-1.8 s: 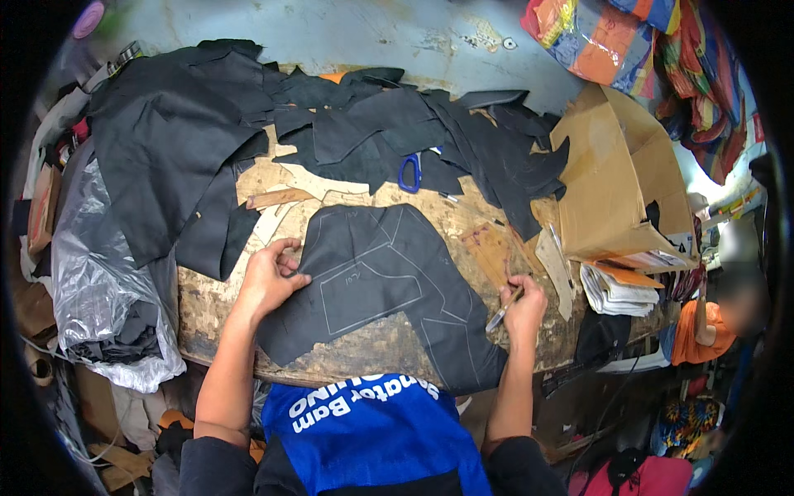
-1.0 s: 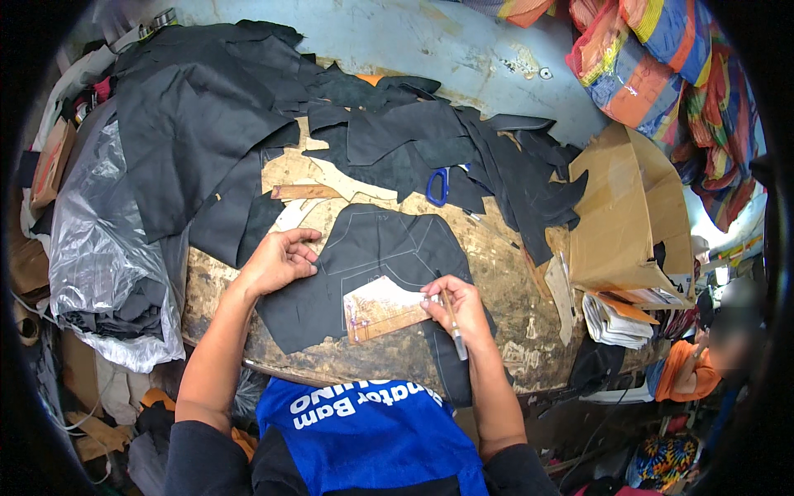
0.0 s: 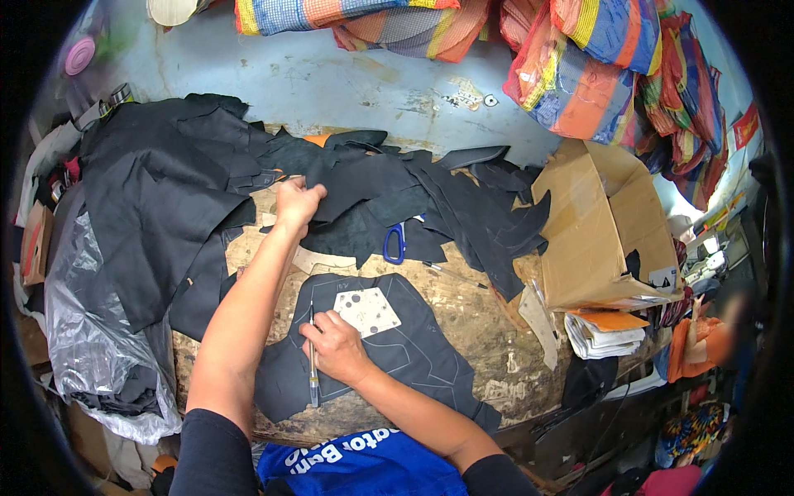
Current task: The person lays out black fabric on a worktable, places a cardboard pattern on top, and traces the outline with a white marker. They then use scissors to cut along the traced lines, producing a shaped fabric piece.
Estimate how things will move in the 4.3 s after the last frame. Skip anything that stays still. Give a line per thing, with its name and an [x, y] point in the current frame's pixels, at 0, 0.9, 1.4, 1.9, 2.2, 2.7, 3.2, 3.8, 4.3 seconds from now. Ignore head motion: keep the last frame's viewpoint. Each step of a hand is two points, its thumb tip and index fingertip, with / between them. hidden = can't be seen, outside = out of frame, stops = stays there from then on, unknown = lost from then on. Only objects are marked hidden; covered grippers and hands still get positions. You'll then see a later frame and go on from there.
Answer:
white marker pen: [313, 353] [489, 346] [524, 375] [602, 383] [630, 390] [554, 368] [390, 324] [577, 340] [464, 353]
spotted cardboard pattern: [367, 311] [335, 374] [335, 374] [335, 374] [335, 374] [335, 374] [344, 327] [535, 279] [405, 322]
long wavy black fabric strip: [366, 177] [328, 304] [325, 314] [341, 311] [389, 364] [397, 376] [391, 375] [380, 285] [315, 243]
left hand: [323, 189]/[319, 182] [197, 319]/[193, 222] [153, 275]/[134, 211] [277, 330]/[220, 247] [288, 329]/[242, 269] [318, 407]/[291, 383] [310, 386]/[303, 361] [285, 225]/[287, 212] [198, 206]/[181, 190]
right hand: [308, 342]/[305, 332] [436, 283]/[437, 255] [493, 305]/[499, 283] [593, 323]/[590, 314] [621, 331]/[616, 328] [563, 312]/[581, 303] [379, 307]/[398, 286] [553, 298]/[568, 291] [425, 326]/[439, 309]

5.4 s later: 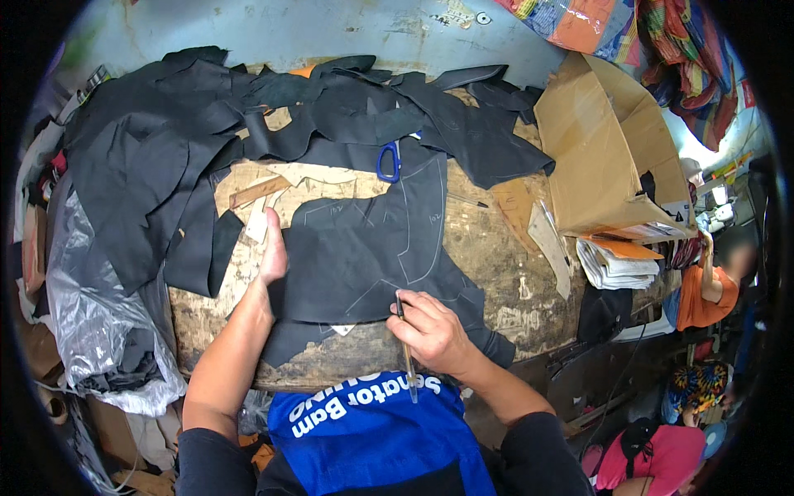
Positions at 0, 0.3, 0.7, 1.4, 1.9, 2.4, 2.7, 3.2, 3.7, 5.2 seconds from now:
white marker pen: [406, 347] [404, 373] [361, 350] [564, 318] [469, 309] [524, 275] [413, 284] [358, 300] [356, 255] [398, 309]
spotted cardboard pattern: [344, 329] [344, 329] [374, 269] [527, 241] [365, 284] [356, 290] [339, 294] [347, 287] [332, 302] [356, 298]
broad black fabric piece with outlines: [360, 254] [366, 262] [480, 211] [382, 277] [348, 266] stops
left hand: [274, 199]/[340, 226] [333, 252]/[342, 240] [525, 167]/[529, 111] [310, 294]/[311, 238] [410, 385]/[411, 368] [407, 370]/[379, 315] [409, 368]/[381, 315] [409, 374]/[390, 329] [407, 370]/[382, 315] [378, 284]/[372, 259]
right hand: [399, 329]/[393, 317] [381, 353]/[379, 343] [341, 331]/[338, 305] [545, 281]/[555, 270] [430, 274]/[434, 258] [490, 253]/[480, 247] [369, 299]/[371, 287] [326, 321]/[336, 318] [329, 264]/[339, 264] [394, 304]/[395, 300]

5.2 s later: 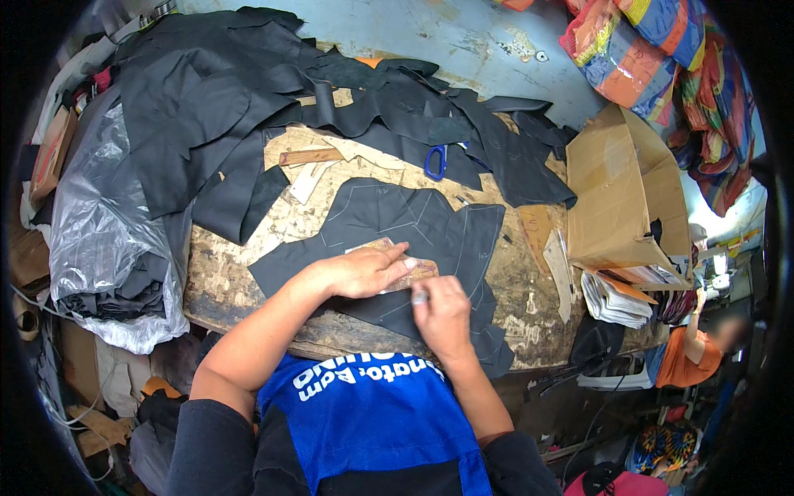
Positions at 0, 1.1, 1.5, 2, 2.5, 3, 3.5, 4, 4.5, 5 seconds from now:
white marker pen: [419, 295] [422, 258] [424, 255] [482, 194] [518, 238] [423, 362] [482, 179] [504, 153] [580, 282] [548, 297]
spotted cardboard pattern: [399, 267] [307, 215] [304, 202] [331, 209] [361, 187] [361, 187] [344, 197] [337, 198] [324, 212] [324, 212]
jagged black fabric piece with outlines: [517, 159] [517, 159] [517, 159] [522, 160] [516, 185] [414, 275] stops
short black fabric strip: hidden hidden hidden hidden hidden [453, 121] [453, 121] [469, 124] [517, 190] [424, 194]
left hand: [410, 266]/[402, 245] [303, 236]/[278, 202] [287, 218]/[271, 200] [320, 264]/[317, 240] [389, 276]/[400, 244] [325, 269]/[310, 243] [326, 233]/[312, 201] [334, 231]/[312, 194] [405, 163]/[460, 204] [330, 138]/[346, 130]
right hand: [417, 290]/[419, 286] [382, 254]/[385, 252] [387, 249]/[389, 248] [497, 186]/[498, 171] [524, 228]/[522, 207] [421, 354]/[420, 342] [475, 171]/[491, 169] [510, 141]/[514, 138] [555, 251]/[556, 237] [527, 280]/[538, 287]

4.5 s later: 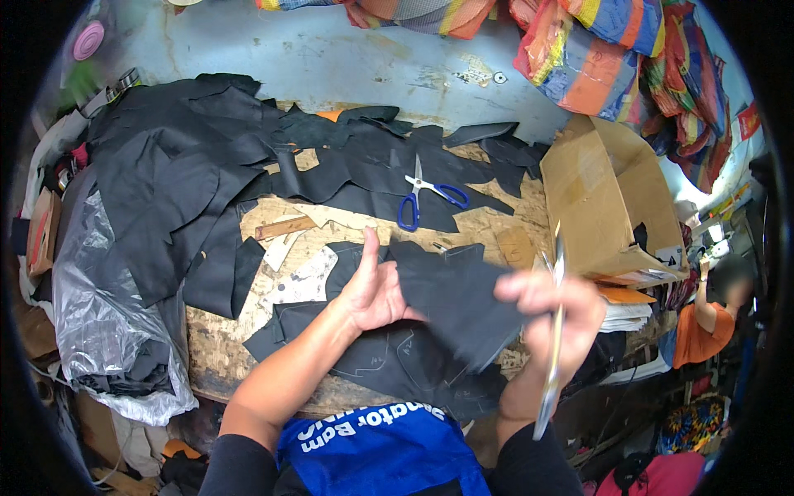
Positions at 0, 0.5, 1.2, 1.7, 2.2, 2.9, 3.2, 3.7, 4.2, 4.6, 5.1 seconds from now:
white marker pen: [552, 332] [533, 333] [434, 227] [517, 289] [476, 360] [450, 347] [455, 349] [447, 363] [449, 359] [445, 360] [434, 349]
spotted cardboard pattern: [305, 279] [305, 279] [305, 279] hidden hidden [312, 269] [308, 264] [403, 344] [410, 338] [406, 338] [402, 324]
arched black fabric piece with outlines: [480, 397] [480, 397] [480, 397] [480, 397] [480, 397] [480, 397] [480, 397] [480, 397] [480, 397] [480, 397] [498, 382]
broad black fabric piece with outlines: [354, 263] [354, 263] [354, 263] [354, 263] [354, 263] [354, 263] [354, 263] [354, 263] [354, 263] [354, 263] [393, 263]
jagged black fabric piece with outlines: [385, 353] [385, 353] [385, 353] [385, 353] [385, 353] [385, 353] [385, 353] [385, 353] [385, 353] [385, 353] [468, 304]
short black fabric strip: [453, 295] [391, 265] [290, 101] hidden hidden hidden hidden hidden hidden hidden hidden
triangular black fabric piece: [424, 213] [424, 213] [421, 211] [423, 195] [383, 305] [369, 348] [369, 348] [369, 348] [369, 348] [369, 348] [356, 312]
left hand: [372, 227]/[435, 255] [297, 213]/[312, 200] [207, 135]/[212, 156] [344, 168]/[369, 162] [266, 309]/[262, 268] [312, 286]/[290, 255] [304, 266]/[287, 251] [418, 408]/[398, 409] [385, 368]/[384, 352] [383, 367]/[381, 351] [385, 367]/[368, 315]
right hand: [525, 305]/[523, 293] [511, 320]/[522, 326] [437, 222]/[446, 217] [486, 249]/[514, 248] [456, 334]/[478, 331] [443, 340]/[455, 335] [449, 334]/[462, 331] [434, 347]/[449, 331] [433, 359]/[448, 348] [431, 360]/[442, 349] [416, 346]/[438, 322]

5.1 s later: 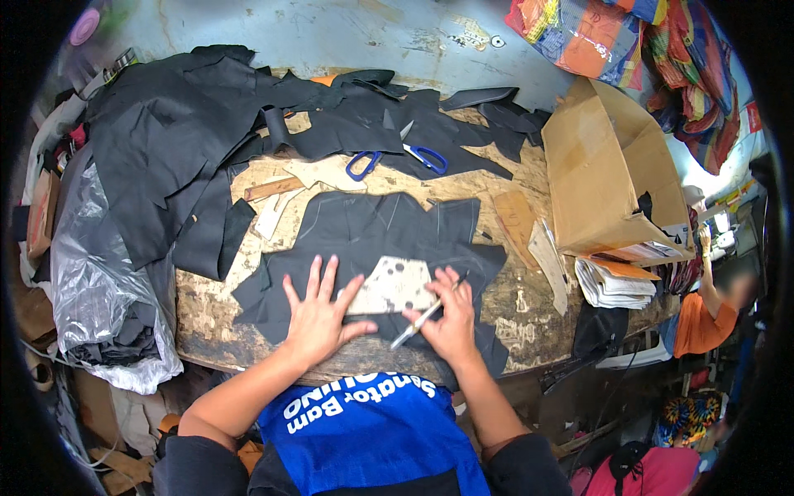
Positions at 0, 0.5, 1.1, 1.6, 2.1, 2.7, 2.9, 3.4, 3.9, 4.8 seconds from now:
white marker pen: [426, 315] [434, 224] [536, 279] [410, 323] [427, 335] [421, 341] [422, 346] [349, 294] [352, 286] [449, 283]
spotted cardboard pattern: [392, 286] [399, 216] [493, 237] [375, 307] [369, 309] [365, 308] [366, 309] [381, 306] [360, 311] [365, 309]
arched black fabric piece with outlines: [489, 350] [495, 286] [488, 308] stops
broad black fabric piece with outlines: [382, 221] [391, 166] stops
jagged black fabric piece with outlines: [459, 264] [433, 247] [388, 224] stops
triangular black fabric piece: [341, 270] [350, 208] [351, 294] [316, 293] stops
left hand: [374, 333]/[358, 278] [351, 228]/[322, 189] [300, 321]/[306, 280] [327, 341]/[332, 329] [344, 349]/[362, 334] [363, 361]/[371, 332] [389, 381]/[375, 331] [395, 392]/[370, 350] [396, 391]/[374, 338] [398, 379]/[380, 322]
right hand: [407, 311]/[430, 287] [423, 224]/[439, 206] [515, 264]/[525, 249] [403, 316]/[413, 292] [413, 328]/[419, 318] [410, 335]/[413, 324] [414, 324]/[414, 313] [318, 326]/[324, 326] [323, 301]/[331, 300] [413, 281]/[415, 286]

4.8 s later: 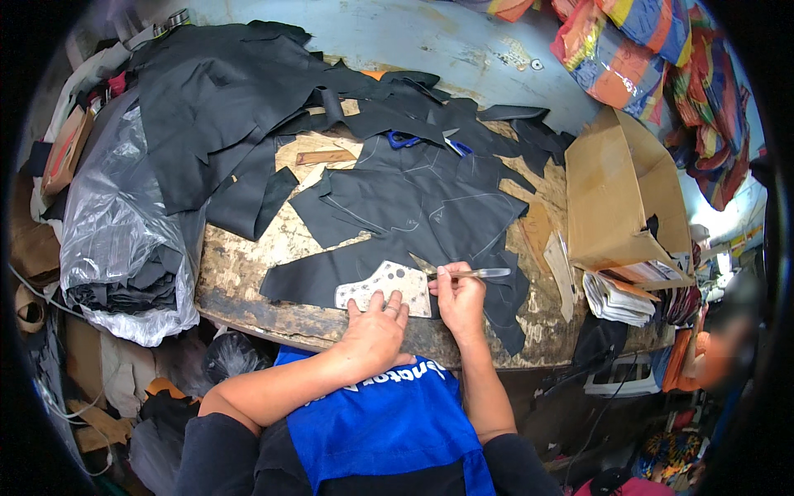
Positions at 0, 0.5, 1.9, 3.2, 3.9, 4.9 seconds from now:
white marker pen: [471, 274] [477, 324] [428, 319] [471, 329] [451, 279] [439, 344]
spotted cardboard pattern: [390, 289] [393, 288] [395, 290] [399, 290] [312, 270] [384, 312]
left hand: [412, 360]/[401, 304] [405, 338]/[401, 296] [408, 267]/[396, 272] [392, 324]/[382, 284] [313, 297]/[300, 282] [347, 320]/[331, 296]
right hand: [439, 268]/[439, 273] [443, 317]/[445, 318] [394, 316]/[397, 314] [437, 312]/[440, 311] [415, 272]/[418, 273] [404, 307]/[411, 283]

